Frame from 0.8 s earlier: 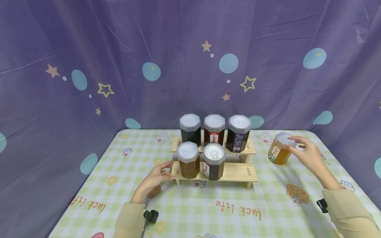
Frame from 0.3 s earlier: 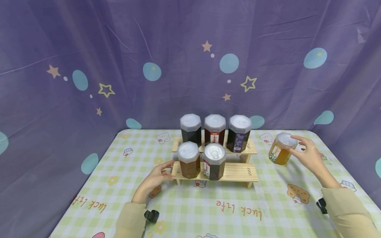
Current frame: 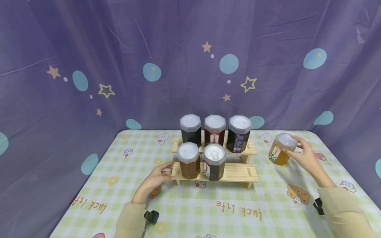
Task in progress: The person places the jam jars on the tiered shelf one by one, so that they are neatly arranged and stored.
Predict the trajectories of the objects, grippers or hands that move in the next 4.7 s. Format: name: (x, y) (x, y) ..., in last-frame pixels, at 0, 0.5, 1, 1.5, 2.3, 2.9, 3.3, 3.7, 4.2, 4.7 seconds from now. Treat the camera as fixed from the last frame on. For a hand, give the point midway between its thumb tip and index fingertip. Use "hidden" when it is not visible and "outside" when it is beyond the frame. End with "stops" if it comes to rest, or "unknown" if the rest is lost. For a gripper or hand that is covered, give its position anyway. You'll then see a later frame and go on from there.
amber jam jar with silver lid: (282, 149) (283, 150) (283, 149) (282, 150) (283, 150) (284, 149) (282, 149) (278, 152) (272, 155) (261, 158)
right hand: (284, 142) (282, 142) (281, 142) (281, 142) (280, 141) (280, 141) (278, 142) (275, 145) (269, 150) (258, 154)

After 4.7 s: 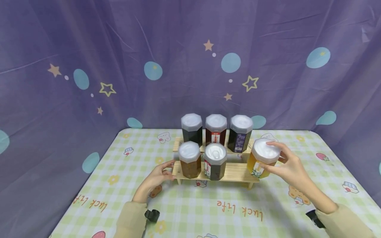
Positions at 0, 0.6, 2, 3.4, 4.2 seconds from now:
amber jam jar with silver lid: (263, 158) (251, 160) (241, 163) stops
right hand: (260, 154) (248, 157) (237, 160) stops

